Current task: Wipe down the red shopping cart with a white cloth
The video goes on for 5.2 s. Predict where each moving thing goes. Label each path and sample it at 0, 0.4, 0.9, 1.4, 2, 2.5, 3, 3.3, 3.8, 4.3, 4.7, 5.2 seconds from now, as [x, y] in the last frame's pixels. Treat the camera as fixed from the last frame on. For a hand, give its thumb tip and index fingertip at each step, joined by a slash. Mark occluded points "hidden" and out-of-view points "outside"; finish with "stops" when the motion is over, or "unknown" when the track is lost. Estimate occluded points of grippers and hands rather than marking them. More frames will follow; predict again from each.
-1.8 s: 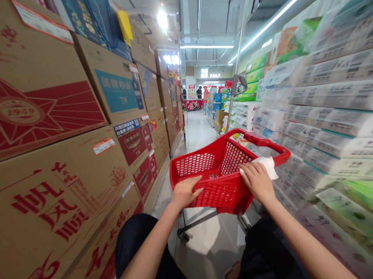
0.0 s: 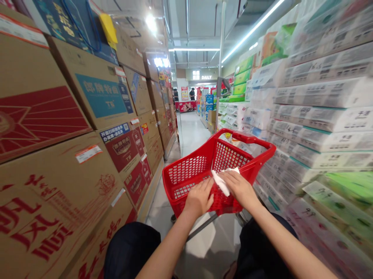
white cloth: [224, 180] [237, 171] [245, 168] [240, 169] [241, 169] [226, 177] [210, 183] [231, 170] [215, 183] [211, 183] [226, 172] [219, 180]
left hand: [212, 195]/[214, 179] [214, 196]/[215, 177] [214, 195]/[214, 174] [214, 195]/[214, 173] [214, 193]/[213, 172] [210, 192]/[209, 173] [199, 191]/[197, 178] [200, 192]/[197, 177] [202, 192]/[200, 176] [201, 191]/[199, 173] [204, 191]/[201, 173] [206, 193]/[204, 173]
right hand: [226, 184]/[219, 175] [237, 176]/[231, 167] [244, 174]/[237, 163] [240, 175]/[234, 164] [243, 175]/[236, 164] [231, 183]/[224, 171] [215, 188]/[207, 177] [232, 176]/[226, 165] [220, 188]/[212, 177] [215, 188]/[207, 177] [228, 176]/[222, 166] [224, 185]/[216, 174]

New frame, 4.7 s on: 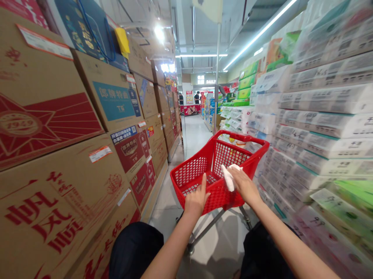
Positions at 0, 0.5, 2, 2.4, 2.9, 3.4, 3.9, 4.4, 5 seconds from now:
red shopping cart: [216, 173] [215, 173] [213, 176] [212, 176] [212, 176] [212, 174] [212, 173] [210, 176] [210, 178]
white cloth: [230, 175] [222, 184] [227, 184] [222, 198] [234, 195] [235, 196] [229, 200] [247, 194] [249, 191]
left hand: [208, 194]/[205, 176] [210, 196]/[208, 176] [207, 211]/[206, 186] [209, 208]/[203, 185] [204, 204]/[203, 188] [214, 207]/[214, 189] [222, 206]/[220, 184] [217, 196]/[218, 180] [204, 185]/[206, 173]
right hand: [232, 180]/[226, 170] [227, 188]/[220, 177] [229, 187]/[223, 177] [221, 205]/[211, 195] [232, 201]/[224, 190] [234, 203]/[227, 191] [227, 207]/[220, 193] [245, 201]/[239, 189] [247, 195]/[241, 184]

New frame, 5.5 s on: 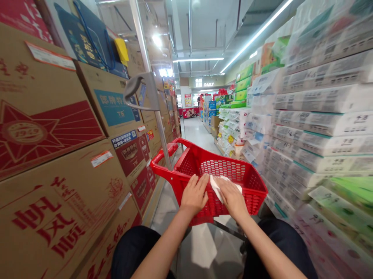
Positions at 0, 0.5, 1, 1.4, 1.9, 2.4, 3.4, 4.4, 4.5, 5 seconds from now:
red shopping cart: [212, 183] [211, 183] [211, 184] [214, 184] [216, 184] [216, 185] [213, 182] [207, 177] stops
white cloth: [222, 187] [232, 186] [233, 188] [220, 185] [235, 185] [213, 184] [242, 189] [244, 196] [240, 199] [237, 203]
left hand: [207, 193]/[209, 177] [204, 191]/[205, 176] [196, 191]/[200, 174] [207, 193]/[209, 173] [201, 192]/[205, 176] [198, 188]/[202, 172] [203, 191]/[206, 173] [212, 188]/[209, 172] [217, 188]/[210, 173] [206, 186]/[203, 176]
right hand: [221, 190]/[215, 179] [227, 190]/[221, 178] [234, 194]/[226, 181] [218, 190]/[212, 176] [234, 191]/[226, 177] [215, 191]/[206, 177] [237, 192]/[230, 179] [246, 199]/[238, 187] [243, 202]/[233, 187] [238, 210]/[229, 200]

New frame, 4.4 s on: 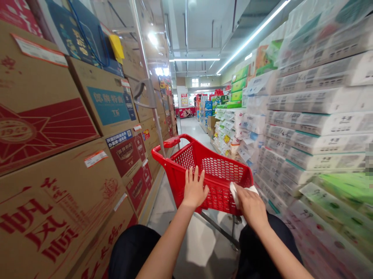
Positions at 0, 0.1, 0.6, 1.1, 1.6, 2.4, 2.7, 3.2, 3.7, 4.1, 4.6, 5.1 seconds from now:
white cloth: [240, 194] [236, 196] [233, 201] [220, 207] [231, 201] [224, 197] [225, 201] [216, 199] [221, 182] [211, 198] [215, 184] [219, 185]
left hand: [209, 187]/[205, 171] [214, 187]/[206, 172] [203, 185]/[200, 175] [206, 190]/[203, 176] [199, 188]/[199, 176] [208, 193]/[206, 180] [200, 198]/[204, 184] [197, 193]/[202, 181] [207, 198]/[208, 185] [197, 197]/[202, 183] [193, 197]/[199, 183] [192, 200]/[200, 185]
right hand: [242, 197]/[234, 185] [239, 199]/[229, 186] [234, 207]/[226, 198] [219, 209]/[215, 204] [226, 203]/[226, 201] [222, 204]/[220, 201] [226, 203]/[219, 199] [217, 207]/[212, 202] [223, 185]/[217, 181] [211, 205]/[208, 203] [214, 188]/[211, 186] [217, 187]/[213, 185]

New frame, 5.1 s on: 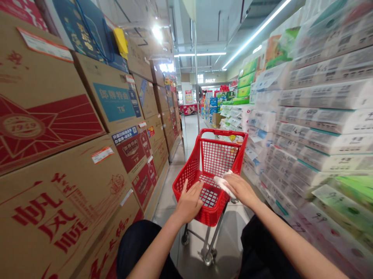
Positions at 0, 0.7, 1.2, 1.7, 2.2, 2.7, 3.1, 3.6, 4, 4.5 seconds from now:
white cloth: [225, 184] [219, 198] [229, 189] [232, 192] [224, 195] [246, 190] [243, 192] [255, 184] [231, 183] [253, 181]
left hand: [197, 199]/[205, 183] [203, 195]/[201, 180] [205, 200]/[204, 188] [211, 203]/[211, 184] [217, 199]/[217, 176] [211, 193]/[216, 175] [215, 196]/[220, 176] [207, 187]/[210, 169] [215, 194]/[217, 173] [214, 194]/[219, 173]
right hand: [223, 186]/[219, 184] [220, 206]/[214, 197] [229, 197]/[221, 188] [230, 200]/[224, 189] [220, 200]/[214, 190] [241, 197]/[236, 186] [240, 198]/[235, 187] [254, 190]/[251, 185] [224, 184]/[220, 178] [250, 185]/[246, 176]

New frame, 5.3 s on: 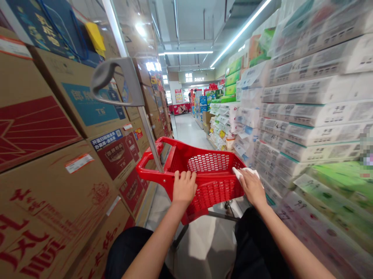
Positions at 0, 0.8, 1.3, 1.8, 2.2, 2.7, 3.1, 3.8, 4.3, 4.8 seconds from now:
white cloth: [245, 175] [235, 177] [205, 179] [204, 177] [217, 178] [203, 176] [217, 179] [209, 180] [206, 180] [232, 182]
left hand: [193, 182]/[195, 173] [194, 183]/[197, 168] [192, 182]/[197, 167] [189, 178]/[193, 163] [190, 181]/[193, 163] [189, 178]/[197, 163] [190, 181]/[193, 163] [187, 181]/[191, 166] [197, 187]/[196, 169] [190, 186]/[189, 170]
right hand: [241, 178]/[237, 169] [232, 178]/[228, 170] [203, 184]/[198, 173] [201, 180]/[197, 170] [217, 181]/[211, 172] [195, 181]/[189, 171] [216, 180]/[210, 171] [209, 183]/[204, 173] [203, 184]/[198, 173] [228, 183]/[223, 174]

